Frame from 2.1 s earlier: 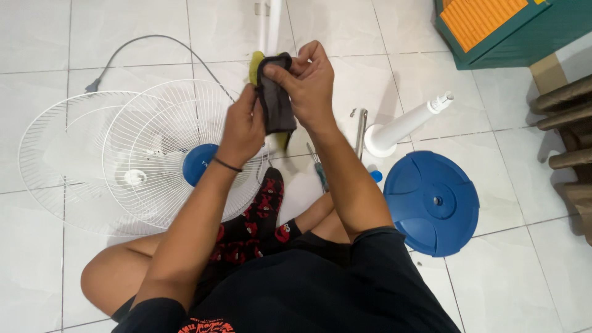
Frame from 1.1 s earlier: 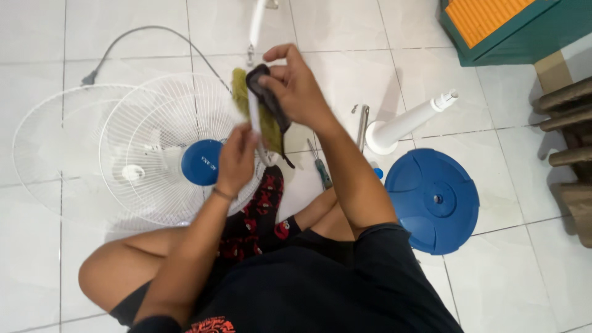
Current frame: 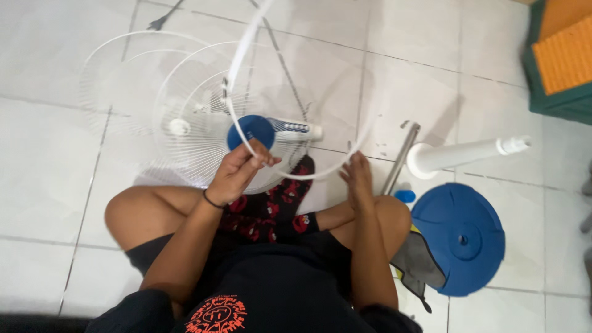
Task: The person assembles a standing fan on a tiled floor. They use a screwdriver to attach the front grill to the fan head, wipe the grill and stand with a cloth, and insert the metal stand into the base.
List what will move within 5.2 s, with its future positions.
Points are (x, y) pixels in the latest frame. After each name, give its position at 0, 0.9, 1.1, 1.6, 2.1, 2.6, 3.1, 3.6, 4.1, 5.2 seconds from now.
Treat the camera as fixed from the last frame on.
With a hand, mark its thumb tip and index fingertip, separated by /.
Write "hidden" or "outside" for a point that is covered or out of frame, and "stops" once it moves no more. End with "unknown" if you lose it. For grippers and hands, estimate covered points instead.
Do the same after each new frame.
white plastic rim ring: (303, 79) (166, 83) (183, 97) (183, 107) (201, 100) (197, 99) (199, 105) (199, 102) (197, 110) (192, 105)
front grill with blue cap: (251, 134) (251, 134) (251, 134) (259, 137) (222, 131) (203, 110) (205, 126) (210, 133) (208, 135) (202, 132)
fan head with rear grill and blades: (179, 127) (179, 127) (179, 127) (179, 127) (179, 127) (179, 127) (179, 127) (179, 127) (179, 127) (191, 106)
left hand: (259, 158)/(263, 162) (102, 156)/(104, 153) (109, 160)/(110, 156) (107, 155)/(105, 153) (119, 140)/(119, 135) (112, 143)/(115, 141) (114, 150)/(119, 152) (114, 154)/(116, 149) (122, 161)/(115, 150) (132, 169)/(122, 159)
right hand: (358, 157)/(357, 151) (238, 101)/(239, 91) (261, 109)/(262, 96) (306, 120)/(316, 118) (297, 105)/(292, 108) (291, 85)/(280, 90) (288, 82)/(279, 86) (285, 79)/(280, 77) (279, 88)/(275, 82) (279, 104)/(277, 93)

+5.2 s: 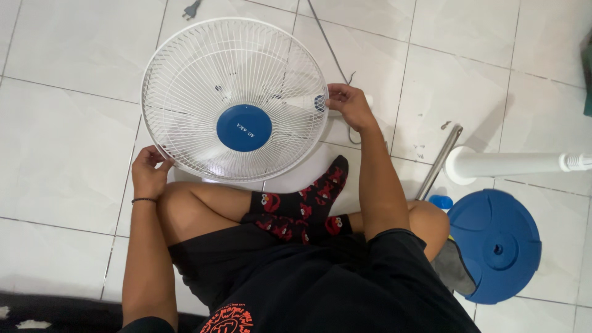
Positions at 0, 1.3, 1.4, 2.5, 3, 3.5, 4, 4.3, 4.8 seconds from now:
white plastic rim ring: (235, 99) (242, 84) (243, 85) (247, 69) (256, 47) (266, 37) (269, 39) (273, 47) (277, 48)
front grill with blue cap: (243, 128) (253, 111) (254, 112) (259, 78) (271, 39) (281, 23) (283, 24) (289, 32) (291, 34)
fan head with rear grill and blades: (237, 104) (247, 95) (248, 96) (258, 85) (263, 68) (272, 57) (272, 58) (276, 61) (280, 63)
left hand: (172, 160)/(163, 150) (188, 151)/(186, 145) (190, 150)/(188, 146) (206, 145)/(205, 140) (210, 108)/(203, 106) (199, 73)/(196, 67) (224, 105)/(220, 95) (239, 119)/(234, 111) (238, 119)/(235, 114)
right hand: (327, 104)/(325, 91) (316, 136)/(319, 126) (316, 137)/(319, 126) (308, 140)/(308, 134) (322, 114)/(320, 111) (332, 102)/(336, 95) (346, 93)/(349, 87) (348, 100)/(351, 93) (351, 127)/(349, 123)

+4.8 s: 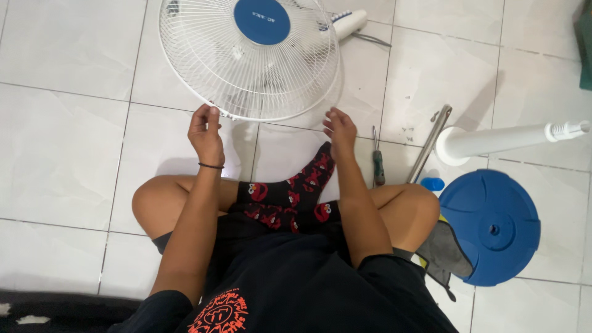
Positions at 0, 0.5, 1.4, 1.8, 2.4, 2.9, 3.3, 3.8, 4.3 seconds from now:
front grill with blue cap: (262, 19) (251, 23) (259, 36) (260, 36) (260, 33) stops
green-handled screwdriver: (376, 155) (376, 154) (275, 136) stops
left hand: (215, 110)/(212, 106) (224, 119)/(198, 101) (207, 109)/(204, 104) (208, 109)/(208, 106) (216, 115)/(206, 103) (218, 115)/(211, 106) (218, 116)/(212, 107) stops
right hand: (334, 114)/(332, 110) (369, 169)/(385, 161) (291, 149)/(286, 134) (289, 145)/(284, 130) (281, 150)/(293, 132) (286, 142)/(291, 137) (285, 139)/(289, 140) (283, 148)/(293, 132) (286, 147)/(295, 137)

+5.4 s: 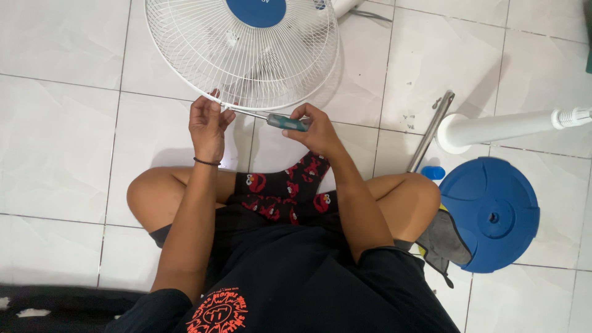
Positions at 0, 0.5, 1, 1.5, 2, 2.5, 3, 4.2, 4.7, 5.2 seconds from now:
green-handled screwdriver: (270, 118) (271, 118) (270, 121) (272, 121) (272, 120) (272, 122) (272, 123) (271, 125) (272, 126) (320, 129)
left hand: (215, 104)/(211, 97) (215, 104)/(211, 96) (216, 105)/(211, 98) (217, 107)/(212, 99) (218, 108)/(213, 99) (215, 109)/(212, 97) (218, 111)/(215, 98) (220, 111)/(215, 99) (221, 111)/(216, 101) (230, 122)/(225, 111)
right hand: (285, 134)/(294, 122) (286, 133)/(295, 120) (286, 135)/(294, 125) (286, 133)/(294, 123) (287, 133)/(294, 124) (288, 134)/(294, 126) (286, 135)/(292, 128) (284, 138)/(290, 126) (283, 141)/(291, 127) (327, 142)/(334, 130)

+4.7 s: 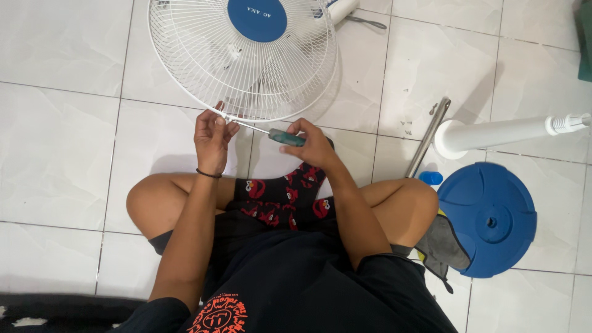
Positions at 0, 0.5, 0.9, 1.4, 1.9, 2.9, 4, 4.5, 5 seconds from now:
white plastic rim ring: (242, 33) (247, 39) (272, 69) (272, 74) (275, 78) (281, 79) (269, 96) (254, 80) (256, 97)
front grill with blue cap: (257, 16) (265, 24) (301, 77) (300, 85) (305, 89) (310, 93) (297, 113) (287, 90) (290, 108)
fan head with rear grill and blades: (247, 48) (249, 51) (267, 67) (266, 72) (273, 75) (279, 77) (263, 91) (249, 81) (250, 98)
green-handled screwdriver: (271, 133) (318, 136) (346, 136) stops
left hand: (220, 119)/(216, 109) (230, 129)/(224, 118) (256, 162)/(254, 156) (221, 152)/(217, 144) (206, 61)/(217, 49) (215, 13)/(224, 13) outside/(266, 1) outside (228, 4)/(239, 8)
right hand: (282, 148)/(290, 134) (325, 149)/(332, 137) (347, 149)/(359, 141) (285, 92)/(292, 70) (228, 54)/(241, 42) (252, 39)/(260, 40) (322, 30)/(330, 12) (324, 50)/(332, 40) (275, 6)/(288, 20)

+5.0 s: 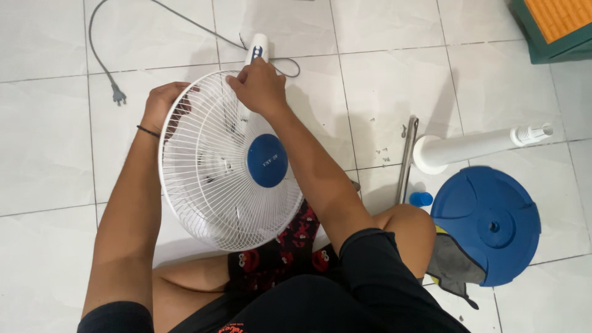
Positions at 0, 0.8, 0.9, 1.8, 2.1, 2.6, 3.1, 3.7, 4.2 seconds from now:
white plastic rim ring: (232, 160) (234, 166) (236, 165) (239, 157) (236, 150) (227, 146) (230, 153) (234, 151) (220, 144)
front grill with blue cap: (267, 160) (270, 169) (270, 166) (271, 156) (271, 149) (264, 145) (268, 150) (270, 149) (255, 138)
fan head with rear grill and blades: (227, 163) (230, 169) (231, 166) (236, 159) (233, 155) (226, 154) (229, 159) (231, 158) (219, 151)
left hand: (184, 88)/(195, 88) (187, 94)/(199, 97) (188, 95)/(199, 96) (240, 143)/(247, 139) (261, 177)/(267, 172) (270, 187)/(278, 182) (272, 186)/(280, 181) (270, 182)/(278, 177) (265, 185)/(274, 179)
right hand: (226, 79)/(241, 86) (233, 90)/(247, 91) (247, 84)/(256, 88) (311, 121)/(307, 113) (316, 154)/(313, 138) (312, 158)/(309, 143) (312, 158)/(310, 148) (316, 167)/(317, 164) (313, 163)/(306, 159)

